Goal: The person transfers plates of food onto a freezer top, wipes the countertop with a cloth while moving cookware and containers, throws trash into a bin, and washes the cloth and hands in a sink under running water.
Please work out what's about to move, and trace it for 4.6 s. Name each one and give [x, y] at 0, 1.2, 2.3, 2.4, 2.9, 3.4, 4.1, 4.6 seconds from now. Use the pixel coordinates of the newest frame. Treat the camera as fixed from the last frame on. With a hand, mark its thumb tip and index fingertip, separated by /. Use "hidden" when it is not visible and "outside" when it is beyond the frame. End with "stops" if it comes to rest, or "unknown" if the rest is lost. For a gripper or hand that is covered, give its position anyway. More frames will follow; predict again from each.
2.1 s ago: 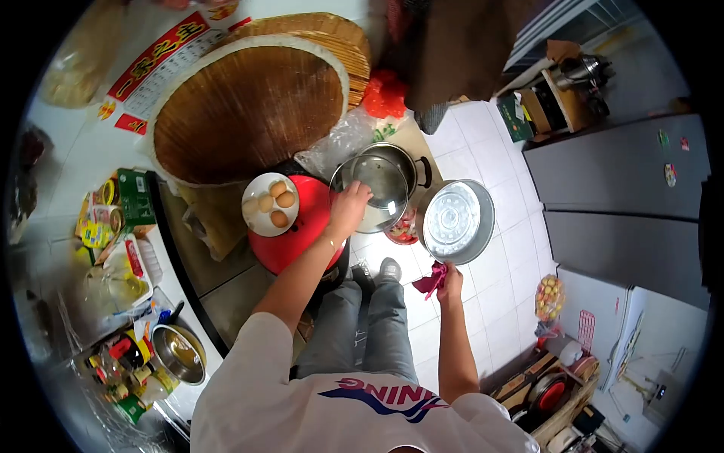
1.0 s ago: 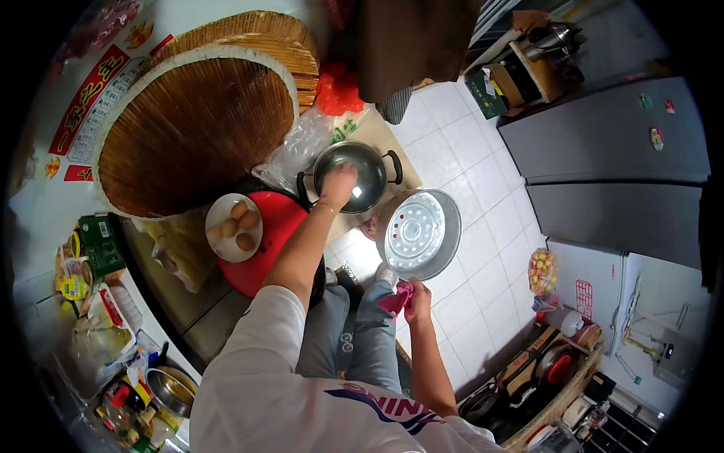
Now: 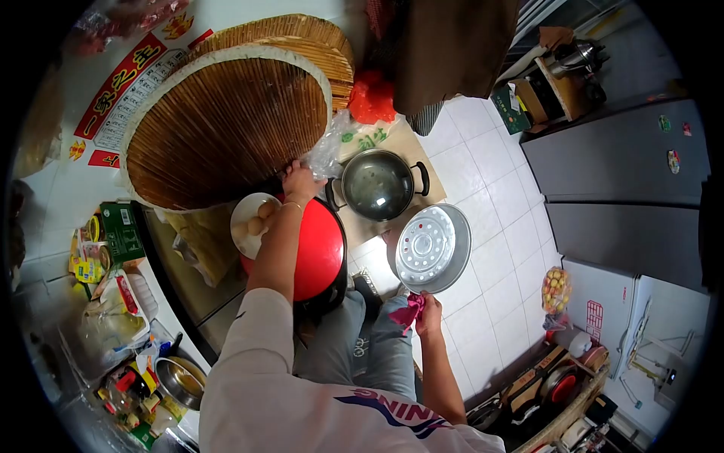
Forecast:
perforated metal steamer tray: [431, 248] [497, 284] [536, 432] [537, 431] [568, 410] [577, 392] [573, 380] [571, 380]
pink cloth: [408, 311] [454, 348] [493, 444] [495, 442] [539, 417] [557, 394] [559, 374] [559, 374]
clear plastic bag: [325, 152] [484, 234] [556, 423] [557, 422] [592, 387] [602, 373] [593, 363] [597, 358]
left hand: [314, 178]/[306, 165] [418, 236]/[434, 218] [552, 396]/[565, 397] [554, 395]/[563, 400] [585, 373]/[584, 378] [592, 364]/[593, 367] [586, 357]/[587, 361] [590, 349]/[591, 352]
right hand: [424, 292]/[418, 293] [473, 330]/[466, 335] [505, 441]/[501, 440] [507, 440]/[504, 438] [546, 416]/[545, 414] [561, 395]/[562, 393] [562, 379]/[563, 376] [563, 381]/[561, 377]

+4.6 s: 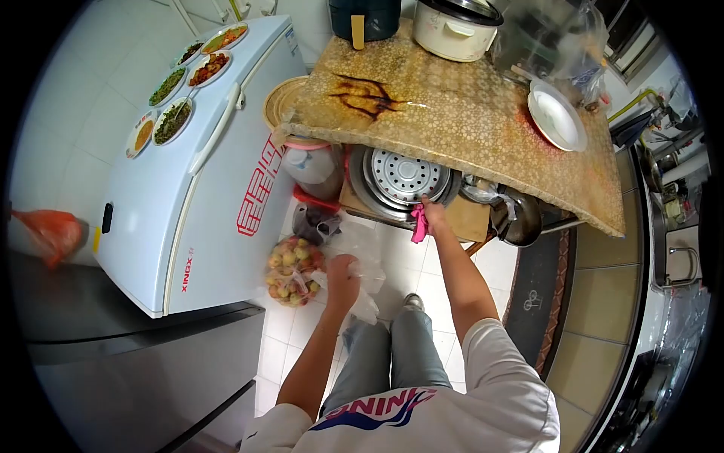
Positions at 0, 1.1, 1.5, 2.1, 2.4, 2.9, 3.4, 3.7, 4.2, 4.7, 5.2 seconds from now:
perforated metal steamer tray: [408, 176] [426, 173] stops
pink cloth: [420, 222] [455, 322] [533, 351] [610, 342] [624, 342] [659, 291] [670, 245] [679, 243] [678, 220] [675, 183] [668, 156]
clear plastic bag: [359, 266] [408, 283] [514, 296] [616, 301] [633, 297] [649, 257] [662, 224] [671, 208] [669, 200] [671, 160] [661, 147]
left hand: [352, 273]/[353, 261] [426, 244]/[431, 234] [560, 276]/[562, 275] [604, 339]/[614, 307] [662, 297]/[668, 299] [662, 254]/[660, 250] [674, 228]/[672, 223] [680, 208]/[680, 202] [673, 199]/[674, 193] [680, 180]/[685, 164] [669, 151]/[674, 142]
right hand: [422, 194]/[418, 202] [437, 278]/[421, 269] [527, 315]/[520, 312] [626, 314]/[624, 306] [632, 315]/[627, 311] [662, 267]/[662, 261] [670, 239]/[671, 241] [682, 227]/[681, 220] [679, 202]/[676, 205] [676, 163]/[673, 166] [668, 151]/[667, 152]

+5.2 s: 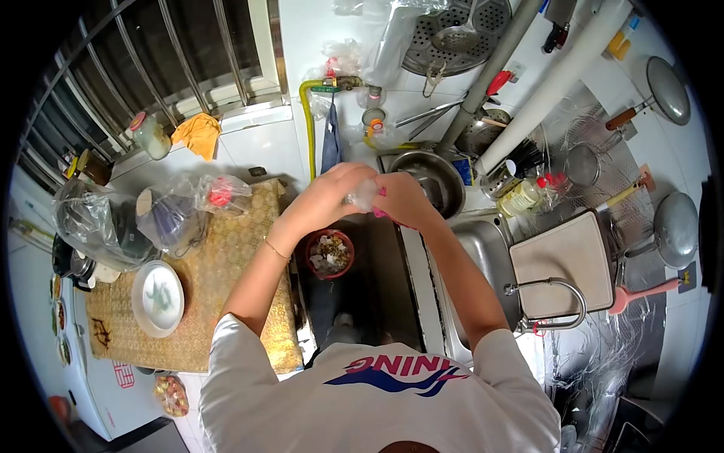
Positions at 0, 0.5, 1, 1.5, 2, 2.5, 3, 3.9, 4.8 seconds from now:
pink cloth: [380, 206] [384, 221] [379, 274] [380, 289] [384, 296] [392, 303] [376, 323] [228, 357] [236, 332]
clear plastic bag: [363, 195] [348, 206] [325, 258] [326, 263] [343, 261] stops
translucent plastic bowl: [157, 298] [157, 298] [157, 298] [157, 298] [157, 298] [157, 298] [157, 298] [167, 302] [188, 298]
left hand: [362, 207]/[373, 173] [352, 209]/[346, 198] [329, 257]/[321, 249] [323, 260]/[312, 251] [327, 268]/[317, 263] [332, 264]/[329, 267] [271, 290]/[276, 290] [163, 321]/[158, 312] [182, 317]/[173, 302]
right hand: [374, 199]/[380, 197] [370, 196]/[370, 197] [382, 254]/[376, 261] [386, 271]/[378, 277] [396, 273]/[386, 279] [408, 276]/[397, 281] [391, 292]/[383, 301] [224, 337]/[220, 336] [230, 314]/[230, 316]

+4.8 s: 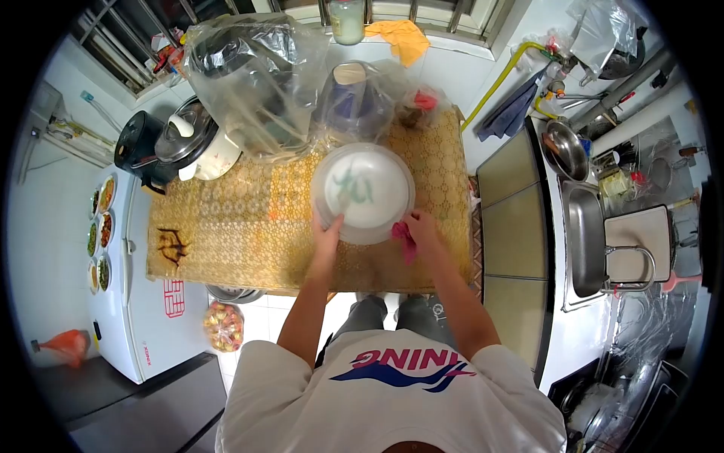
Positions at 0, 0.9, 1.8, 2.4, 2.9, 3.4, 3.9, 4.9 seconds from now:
pink cloth: [404, 238] [557, 259] [578, 215] [575, 199] [560, 193] [561, 192] [583, 200] [580, 240]
translucent plastic bowl: [363, 193] [560, 202] [581, 170] [577, 161] [559, 144] stops
cleaver with wooden handle: [551, 149] [551, 149] [546, 141] [552, 113] [554, 141] [549, 144] [551, 144] [554, 138]
left hand: [341, 216]/[325, 199] [542, 200]/[536, 188] [531, 140]/[532, 131] [538, 118]/[537, 107] [541, 138]/[542, 128] [534, 140]/[535, 131] [539, 136]/[541, 126] [587, 229]/[583, 232]
right hand: [404, 217]/[400, 220] [567, 238]/[564, 239] [586, 201]/[584, 201] [582, 185]/[580, 187] [563, 174]/[560, 180] [570, 177]/[564, 180] [594, 206]/[593, 196] [603, 277]/[594, 277]

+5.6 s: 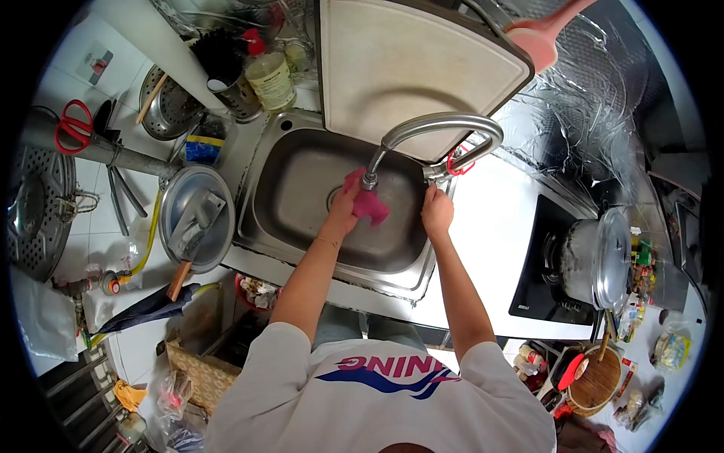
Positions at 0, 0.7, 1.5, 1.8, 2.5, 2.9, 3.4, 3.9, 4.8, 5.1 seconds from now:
pink cloth: [365, 200] [365, 204] [367, 201] [363, 210] [366, 223] [360, 199] [361, 215] [353, 212] hidden hidden
left hand: [358, 181]/[363, 177] [360, 197]/[360, 188] [365, 194]/[366, 185] [363, 199]/[365, 194] [361, 188]/[358, 193] [366, 201]/[362, 199] [353, 187]/[351, 186] [351, 190]/[358, 196] [369, 192]/[366, 197] [370, 193]/[365, 202]
right hand: [432, 184]/[429, 199] [431, 183]/[423, 200] [440, 188]/[421, 199] [384, 191]/[359, 198] [365, 196]/[359, 196] [358, 194]/[355, 191] [362, 196]/[351, 197] [378, 201]/[371, 203] [366, 195]/[357, 201] [372, 190]/[362, 195]

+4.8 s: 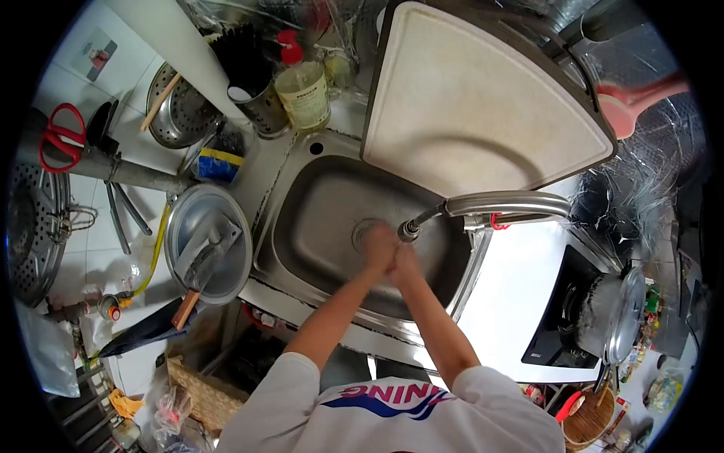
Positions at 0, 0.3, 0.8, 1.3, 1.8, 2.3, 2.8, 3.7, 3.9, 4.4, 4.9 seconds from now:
pink cloth: hidden hidden hidden hidden [411, 242] [414, 248] [394, 244] [396, 255] [397, 258] [390, 264] [396, 241]
left hand: [399, 231]/[393, 235] [399, 231]/[391, 238] [385, 225]/[382, 231] [390, 227]/[387, 229] [390, 249]/[389, 228] [387, 244]/[389, 230] [393, 268]/[404, 256] [396, 222]/[396, 216] [387, 227]/[397, 226] [409, 241]/[411, 234] [368, 214]/[370, 217]
right hand: [394, 233]/[384, 238] [399, 225]/[388, 230] [391, 227]/[387, 230] [397, 232]/[389, 235] [444, 217]/[425, 227] [451, 234]/[436, 241] [399, 224]/[390, 224] [384, 250]/[390, 243] [390, 246]/[387, 251] [376, 260]/[376, 260] [381, 250]/[382, 246]

